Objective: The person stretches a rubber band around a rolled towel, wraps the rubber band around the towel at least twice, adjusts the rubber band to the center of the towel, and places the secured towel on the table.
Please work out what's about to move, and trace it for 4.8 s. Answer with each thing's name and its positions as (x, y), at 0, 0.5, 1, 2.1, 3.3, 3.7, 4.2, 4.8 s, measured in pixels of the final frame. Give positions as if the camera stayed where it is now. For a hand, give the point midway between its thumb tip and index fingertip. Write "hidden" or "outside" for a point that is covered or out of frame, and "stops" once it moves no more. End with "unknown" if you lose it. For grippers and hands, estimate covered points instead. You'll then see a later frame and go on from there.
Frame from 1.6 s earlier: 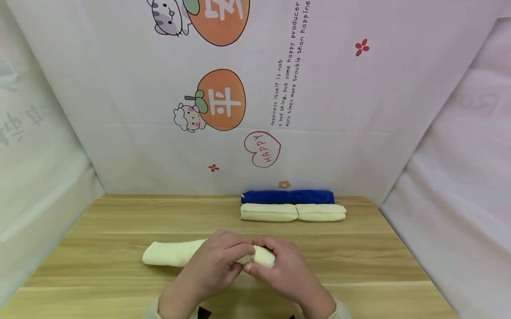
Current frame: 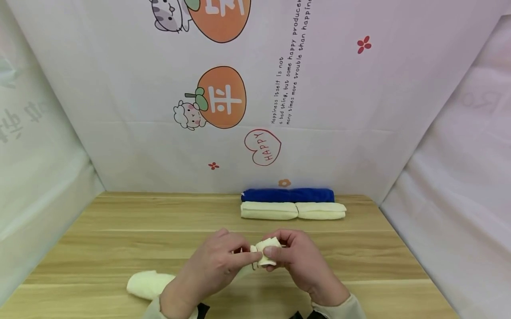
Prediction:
rolled cream towel: (206, 272) (206, 274) (206, 275) (205, 277) (210, 287) (216, 284) (213, 272) (213, 270)
left hand: (261, 259) (258, 264) (261, 260) (261, 258) (258, 258) (253, 261) (252, 252) (250, 246)
right hand: (266, 248) (267, 246) (271, 242) (267, 244) (268, 246) (270, 244) (273, 235) (267, 251)

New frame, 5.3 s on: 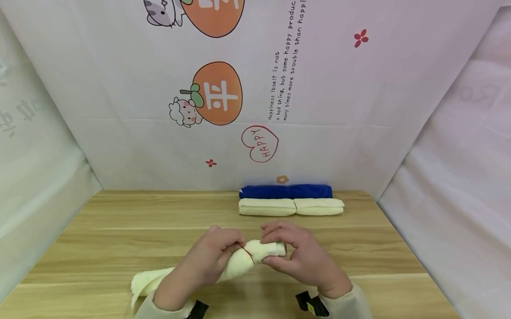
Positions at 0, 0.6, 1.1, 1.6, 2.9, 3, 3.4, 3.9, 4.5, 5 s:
rolled cream towel: (212, 271) (216, 270) (211, 271) (221, 266) (219, 261) (218, 261) (229, 261) (225, 251) (225, 248) (228, 252)
red rubber band: (248, 253) (250, 252) (251, 256) (252, 253) (252, 251) (251, 251) (249, 257) (235, 242) (241, 243) (243, 245)
left hand: (249, 249) (247, 251) (256, 260) (255, 254) (256, 251) (256, 252) (251, 259) (238, 238) (246, 244) (247, 242)
right hand: (267, 254) (270, 246) (269, 246) (279, 229) (272, 240) (271, 239) (282, 226) (274, 235) (277, 224) (277, 237)

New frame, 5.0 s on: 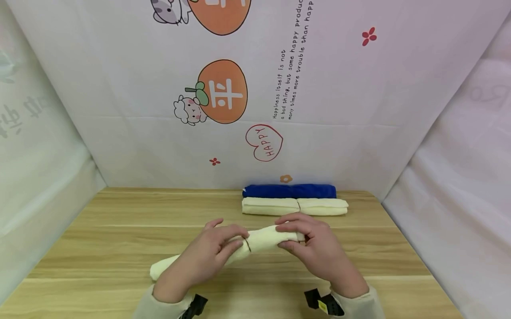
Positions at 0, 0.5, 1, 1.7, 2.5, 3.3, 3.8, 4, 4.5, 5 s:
rolled cream towel: (232, 251) (234, 265) (234, 249) (229, 241) (237, 262) (241, 255) (245, 264) (242, 254) (235, 245) (236, 242)
red rubber band: (248, 245) (250, 255) (247, 240) (239, 239) (250, 253) (253, 251) (250, 261) (246, 252) (237, 244) (237, 242)
left hand: (251, 241) (252, 253) (252, 243) (246, 241) (254, 250) (257, 253) (248, 266) (246, 256) (249, 240) (249, 243)
right hand: (281, 237) (281, 230) (289, 221) (284, 235) (282, 232) (290, 221) (292, 217) (296, 216) (289, 221) (292, 227)

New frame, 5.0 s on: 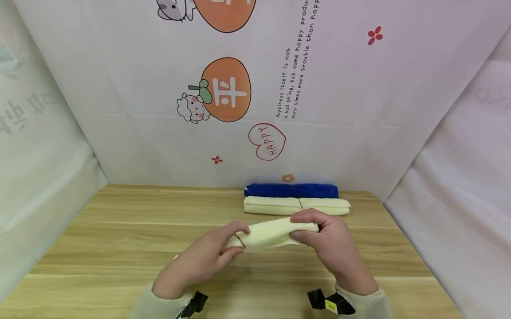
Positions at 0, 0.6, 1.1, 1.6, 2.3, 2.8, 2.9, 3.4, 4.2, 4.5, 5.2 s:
rolled cream towel: (239, 241) (243, 247) (242, 245) (235, 237) (237, 245) (238, 248) (238, 248) (245, 260) (243, 249) (242, 247) (245, 237)
red rubber band: (240, 241) (244, 254) (241, 248) (231, 238) (237, 243) (239, 248) (238, 248) (244, 264) (239, 251) (237, 250) (241, 239)
left hand: (252, 243) (248, 260) (256, 247) (249, 236) (252, 246) (248, 247) (248, 248) (247, 267) (248, 256) (254, 246) (247, 242)
right hand: (296, 227) (294, 226) (298, 221) (290, 233) (297, 218) (300, 225) (299, 231) (299, 230) (303, 222) (301, 221) (307, 220)

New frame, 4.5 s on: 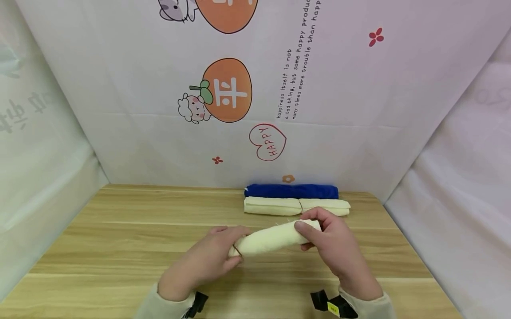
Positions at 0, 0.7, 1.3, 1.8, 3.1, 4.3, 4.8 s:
rolled cream towel: (243, 247) (245, 237) (247, 244) (251, 242) (250, 244) (299, 233) (301, 223)
red rubber band: (237, 250) (241, 240) (240, 251) (245, 251) (245, 250) (301, 234) (302, 223)
left hand: (254, 246) (248, 243) (246, 253) (249, 252) (247, 252) (246, 228) (251, 213)
right hand: (301, 221) (308, 221) (305, 221) (312, 217) (311, 220) (359, 225) (358, 220)

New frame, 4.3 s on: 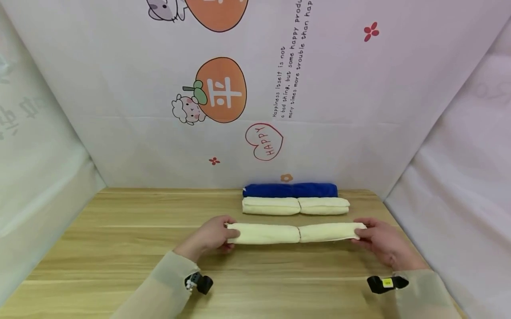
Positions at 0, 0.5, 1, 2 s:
rolled cream towel: (297, 233) (299, 222) stops
red rubber band: (299, 234) (301, 222) stops
left hand: (243, 229) (248, 214) (252, 214) (267, 238)

